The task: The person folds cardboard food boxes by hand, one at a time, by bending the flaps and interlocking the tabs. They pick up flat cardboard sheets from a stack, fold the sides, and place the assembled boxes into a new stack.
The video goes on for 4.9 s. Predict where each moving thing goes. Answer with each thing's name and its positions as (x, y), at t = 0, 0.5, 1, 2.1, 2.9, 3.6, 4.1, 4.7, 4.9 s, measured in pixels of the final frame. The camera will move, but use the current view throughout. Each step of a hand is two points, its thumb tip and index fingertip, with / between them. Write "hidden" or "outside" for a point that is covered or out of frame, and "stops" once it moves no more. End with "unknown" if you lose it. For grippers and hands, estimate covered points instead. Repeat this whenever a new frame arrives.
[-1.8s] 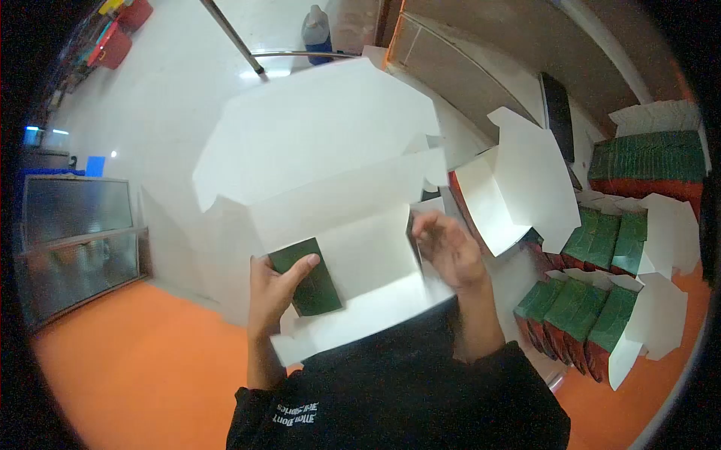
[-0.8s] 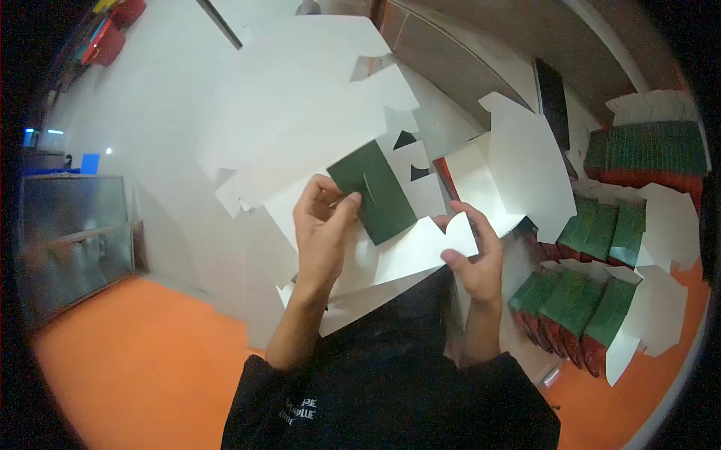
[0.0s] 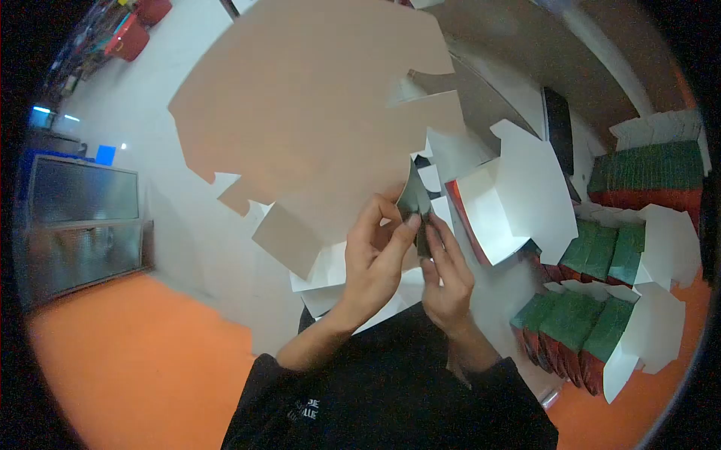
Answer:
green and red cardboard food box with white interior: (344, 202) (383, 178) (396, 172) (361, 208) (312, 177) (372, 144) (378, 150) (304, 194) (301, 217)
left hand: (415, 221)/(400, 226) (417, 233)/(413, 231) (424, 265)/(423, 232) (202, 318)/(204, 277) (241, 232)/(228, 248) (253, 326)/(218, 244) (289, 299)/(293, 281) (297, 261)/(310, 244) (297, 267)/(309, 250)
right hand: (419, 255)/(427, 227) (419, 263)/(443, 253) (430, 291)/(430, 269) (441, 178)/(473, 86) (341, 200)/(335, 129) (386, 257)/(395, 194) (375, 351)/(341, 354) (375, 239)/(361, 215) (370, 234)/(355, 207)

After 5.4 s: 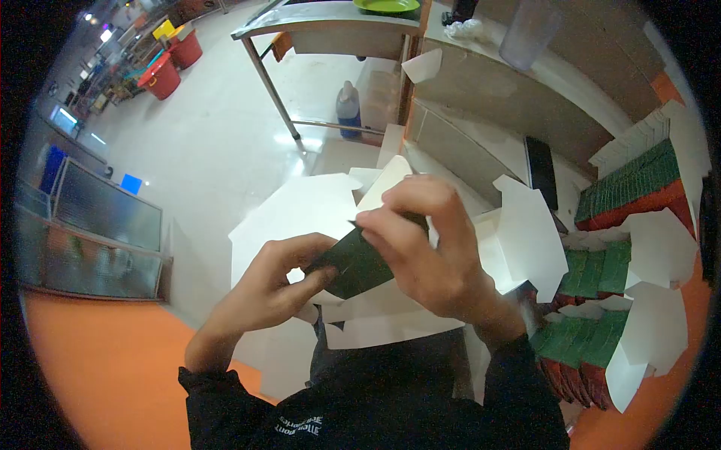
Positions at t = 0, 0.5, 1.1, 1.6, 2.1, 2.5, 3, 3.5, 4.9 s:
green and red cardboard food box with white interior: (344, 234) (344, 229) (282, 153) (284, 173) (335, 196) (362, 197) (374, 273) (442, 210) (525, 247)
green and red cardboard food box with white interior: (383, 309) (383, 309) (383, 309) (383, 309) (383, 309) (383, 309) (383, 309) (383, 309) (369, 261)
left hand: (332, 273)/(342, 259) (335, 274)/(347, 252) (276, 212)/(273, 165) (259, 199)/(267, 166) (317, 216)/(318, 176) (318, 246)/(314, 236) (324, 253)/(311, 226) (396, 275)/(388, 242) (309, 299)/(307, 298)
right hand: (378, 243)/(368, 219) (380, 265)/(364, 231) (320, 277)/(315, 259) (354, 267)/(352, 238) (355, 250)/(371, 220) (388, 242)/(424, 197) (460, 181)/(450, 175) (455, 307)/(459, 295) (444, 289)/(446, 283)

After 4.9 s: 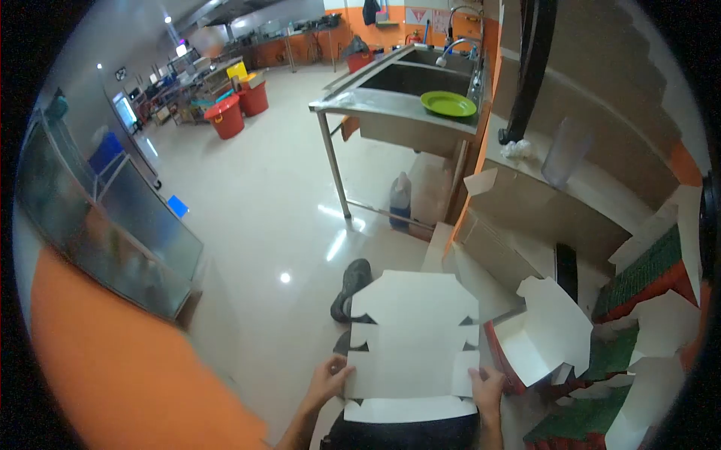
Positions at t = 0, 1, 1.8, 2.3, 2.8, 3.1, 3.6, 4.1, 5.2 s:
green and red cardboard food box with white interior: (412, 343) (449, 324) (426, 319) (416, 333) (411, 306) (366, 286) (364, 295) (386, 298) (421, 269)
left hand: (351, 367)/(349, 365) (368, 353)/(360, 338) (352, 353)/(345, 338) (372, 368)/(359, 364) (411, 360)/(408, 346) (365, 304)/(361, 289) (391, 318)/(378, 301) (398, 318)/(395, 302) (439, 335)/(437, 318)
right hand: (471, 373)/(473, 369) (515, 354)/(515, 346) (478, 376)/(462, 354) (431, 378)/(431, 371) (414, 364)/(420, 355) (422, 379)/(427, 358) (435, 349)/(427, 336) (425, 351)/(437, 333) (411, 344)/(450, 298)

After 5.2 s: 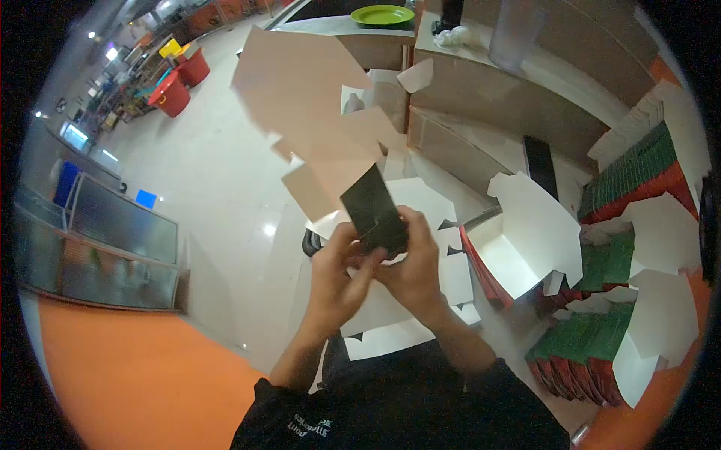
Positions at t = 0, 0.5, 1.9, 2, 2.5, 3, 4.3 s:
green and red cardboard food box with white interior: (344, 174) (371, 237) (374, 192) (358, 184) (354, 224) (335, 213) (315, 180)
left hand: (379, 248)/(372, 229) (330, 277)/(337, 255) (285, 268)/(282, 247) (291, 263)/(289, 250) (343, 273)/(337, 246) (342, 248)/(350, 231) (281, 195)/(285, 179)
right hand: (354, 265)/(391, 203) (395, 234)/(403, 178) (450, 224)/(449, 162) (451, 202)/(447, 138) (364, 273)/(360, 251) (370, 239)/(361, 223) (341, 249)/(341, 225)

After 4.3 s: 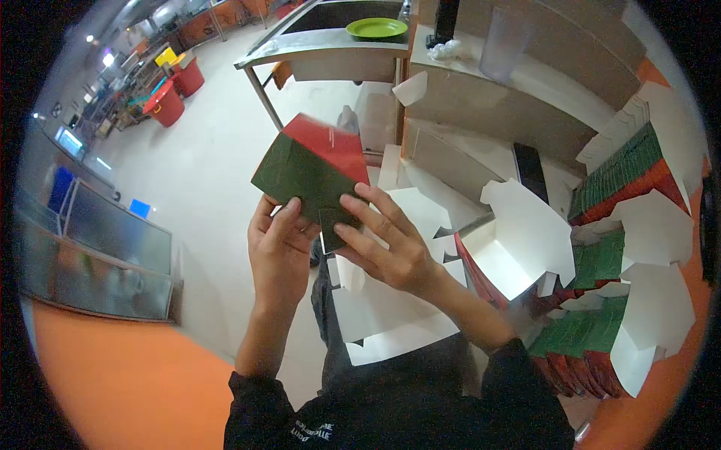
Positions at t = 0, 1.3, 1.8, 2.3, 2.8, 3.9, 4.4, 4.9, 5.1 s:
green and red cardboard food box with white interior: (321, 186) (409, 288) (398, 290) (401, 301) (403, 304) (400, 205) (532, 235) (521, 239) (516, 234)
left hand: (290, 200)/(292, 185) (372, 282)/(347, 212) (366, 267)/(373, 262) (368, 275)/(371, 276) (374, 279)/(376, 279) (327, 215)/(327, 208) (372, 237)/(372, 221) (322, 260)/(311, 247) (326, 298)/(327, 298)
right hand: (345, 253)/(347, 228) (408, 274)/(401, 246) (402, 284)/(404, 250) (403, 290)/(405, 259) (399, 293)/(398, 268) (407, 291)/(411, 272) (515, 284)/(519, 280) (495, 289)/(503, 281) (455, 302)/(469, 289)

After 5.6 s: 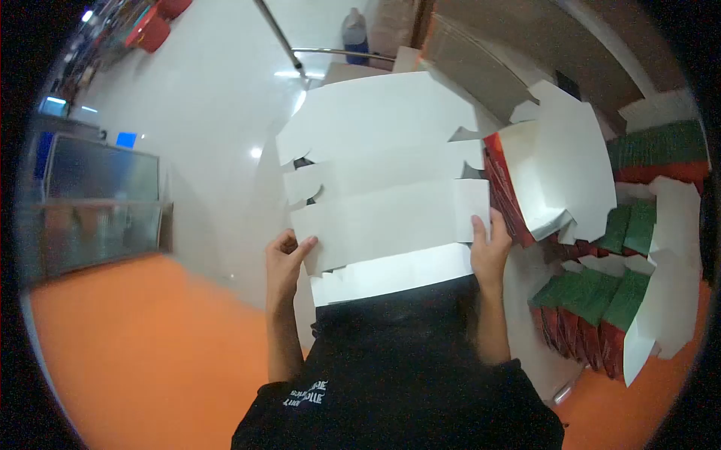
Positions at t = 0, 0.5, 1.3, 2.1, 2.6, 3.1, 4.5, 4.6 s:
green and red cardboard food box with white interior: (389, 191) (401, 158) (410, 187) (459, 93) (427, 48) (480, 26) (559, 23) (601, 8)
left hand: (311, 237)/(309, 245) (293, 223)/(291, 226) (346, 244)/(339, 236) (380, 119)/(381, 114) (414, 150)/(404, 147) (419, 169)/(428, 140) (408, 185)/(361, 121) (409, 252)/(359, 65)
right hand: (478, 217)/(483, 211) (508, 218)/(511, 203) (425, 244)/(434, 217) (471, 229)/(477, 183) (439, 193)/(455, 162) (501, 157)/(510, 125) (412, 236)/(433, 96) (445, 219)/(486, 75)

